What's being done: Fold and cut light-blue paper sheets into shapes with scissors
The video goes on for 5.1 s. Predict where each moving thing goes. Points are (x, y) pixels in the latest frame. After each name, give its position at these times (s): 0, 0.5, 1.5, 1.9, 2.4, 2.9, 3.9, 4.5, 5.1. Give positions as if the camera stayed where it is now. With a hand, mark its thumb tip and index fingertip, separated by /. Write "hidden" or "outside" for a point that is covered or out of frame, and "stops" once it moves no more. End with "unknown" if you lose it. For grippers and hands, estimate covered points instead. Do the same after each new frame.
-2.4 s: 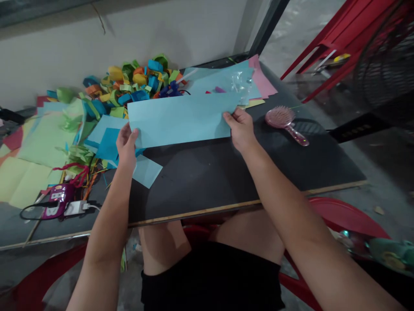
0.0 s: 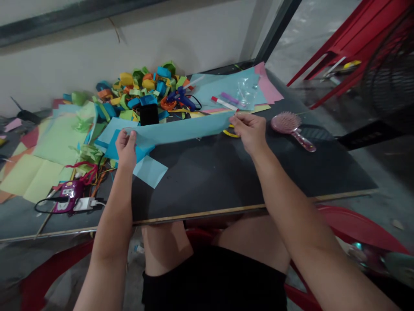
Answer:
large light-blue paper sheet: (181, 130) (213, 115) (202, 157) (203, 155) (198, 155) (198, 155) (196, 145) (205, 150) (190, 146)
narrow light-blue paper strip: (113, 126) (113, 126) (113, 126) (113, 126) (120, 133) (115, 116) (197, 170) (257, 136) (218, 164)
left hand: (136, 131)/(138, 134) (140, 131)/(142, 132) (159, 128)/(145, 115) (152, 128)/(141, 116) (117, 148)/(111, 141) (113, 132)/(110, 130) (128, 143)/(116, 134) (208, 187)/(206, 167) (187, 177)/(174, 155)
right hand: (229, 118)/(230, 120) (250, 108)/(246, 112) (208, 194)/(196, 190) (208, 195)/(199, 188) (204, 202)/(195, 188) (204, 202)/(195, 189) (193, 160)/(194, 153) (233, 138)/(242, 124) (197, 162)/(212, 164)

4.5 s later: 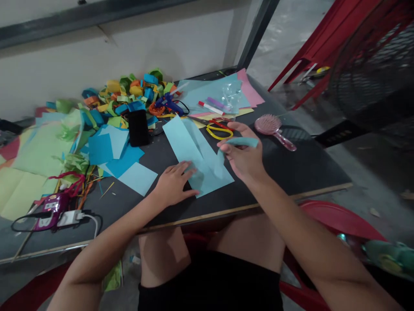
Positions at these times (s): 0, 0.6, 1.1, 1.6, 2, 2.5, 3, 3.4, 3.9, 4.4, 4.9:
large light-blue paper sheet: (194, 155) (179, 153) (168, 153) (160, 163) (155, 155) (148, 161) (152, 165) (174, 140) (174, 149) (173, 144) (170, 149)
narrow light-blue paper strip: (235, 143) (204, 171) (204, 172) (216, 169) (212, 169) (182, 160) (167, 133) (195, 152) (190, 166) (185, 178) (197, 174)
left hand: (199, 193)/(196, 173) (178, 184)/(164, 162) (153, 168)/(139, 153) (175, 187)/(180, 183) (162, 170)/(162, 169) (144, 177)/(150, 168) (147, 185)/(149, 195) (178, 182)/(176, 195) (175, 191)/(175, 178) (176, 189)/(176, 178) (175, 193)/(176, 186)
right hand: (217, 145)/(225, 130) (185, 169)/(202, 169) (191, 165)/(198, 171) (203, 158)/(210, 165) (203, 153)/(207, 167) (174, 142)/(172, 147) (163, 134)/(161, 136) (182, 141)/(192, 145) (175, 145)/(176, 145) (173, 175)/(179, 174) (189, 182)/(180, 166)

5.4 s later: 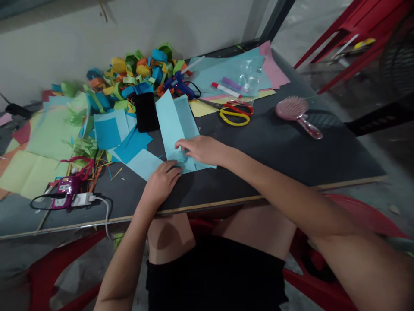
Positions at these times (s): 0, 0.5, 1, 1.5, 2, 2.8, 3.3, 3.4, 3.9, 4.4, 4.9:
large light-blue paper sheet: (178, 128) (180, 128) (180, 133) (181, 135) (182, 135) (182, 133) stops
narrow light-blue paper strip: (198, 163) (200, 168) (195, 164) (190, 166) (190, 166) (189, 166) (188, 166) (188, 165) (190, 164) stops
left hand: (180, 175)/(183, 171) (179, 175)/(185, 166) (177, 175)/(176, 170) (172, 179)/(176, 171) (173, 178)/(175, 173) (172, 176)/(174, 173) (178, 181)/(177, 171) (176, 177)/(177, 172) (174, 177)/(177, 172) (173, 169)/(175, 168) (173, 171)/(176, 169)
right hand: (189, 155)/(176, 151) (184, 164)/(172, 153) (203, 159)/(198, 162) (207, 169)/(201, 164) (207, 170)/(203, 165) (202, 172)/(199, 161) (202, 164)/(198, 162) (202, 163)/(197, 162) (208, 161)/(199, 162) stops

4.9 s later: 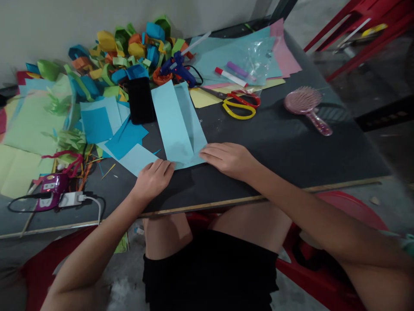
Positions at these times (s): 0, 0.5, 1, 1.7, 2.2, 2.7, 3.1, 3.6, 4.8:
left hand: (170, 169)/(173, 166) (172, 163)/(172, 162) (170, 152)/(164, 162) (172, 152)/(175, 145) (177, 159)/(179, 150) (177, 159)/(175, 149) (177, 159)/(177, 147) (179, 159)/(178, 148) (179, 155)/(177, 142)
right hand: (207, 158)/(200, 157) (203, 153)/(200, 155) (198, 143)/(195, 136) (201, 141)/(192, 143) (194, 154)/(185, 141) (194, 150)/(187, 137) (190, 156)/(186, 138) (195, 147)/(188, 140) (191, 150)/(187, 136)

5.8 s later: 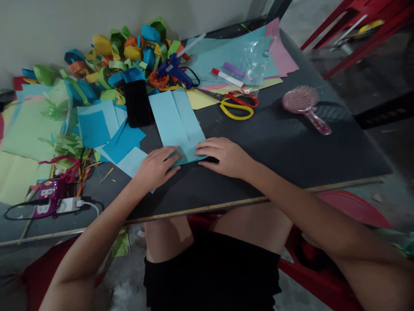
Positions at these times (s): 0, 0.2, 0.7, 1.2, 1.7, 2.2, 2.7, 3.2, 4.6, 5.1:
large light-blue paper sheet: (177, 125) (178, 128) (183, 139) (220, 101) (201, 174) (205, 181) (197, 180) (206, 184) (211, 181) (211, 183)
narrow light-blue paper strip: hidden hidden hidden hidden hidden hidden (189, 135) (204, 122) (186, 137) (185, 143)
left hand: (179, 168)/(183, 157) (178, 169)/(183, 159) (171, 175)/(186, 166) (161, 89)/(164, 104) (172, 133)/(170, 135) (166, 145)/(180, 143) (161, 141)/(178, 140) (172, 151)/(182, 143) (176, 148)/(168, 145) (175, 153)/(171, 139)
right hand: (200, 162)/(194, 156) (206, 160)/(197, 161) (213, 160)/(204, 166) (232, 80)/(226, 75) (192, 129)/(191, 125) (197, 138)/(198, 137) (197, 137)/(191, 121) (219, 115)/(208, 114) (188, 136)/(190, 135) (186, 144)/(187, 141)

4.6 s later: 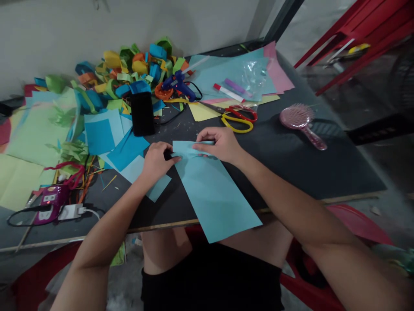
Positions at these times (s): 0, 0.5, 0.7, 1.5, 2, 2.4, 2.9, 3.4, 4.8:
large light-blue paper sheet: (213, 192) (214, 193) (213, 194) (215, 191) (214, 191) (211, 191) (209, 193) (207, 191) (200, 194)
left hand: (179, 158)/(172, 154) (179, 163)/(175, 149) (176, 161)/(178, 144) (176, 161)/(179, 150) (181, 161)/(181, 150) (178, 161)/(181, 148) (178, 162)/(180, 150) (179, 152)/(179, 148) (176, 148)/(178, 147)
right hand: (192, 147)/(194, 146) (189, 154)/(190, 151) (188, 156)/(190, 153) (188, 156)/(188, 147) (186, 155)/(186, 146) (186, 155)/(182, 145) (188, 155)/(184, 144) (188, 152)/(192, 148) (190, 153)/(189, 149)

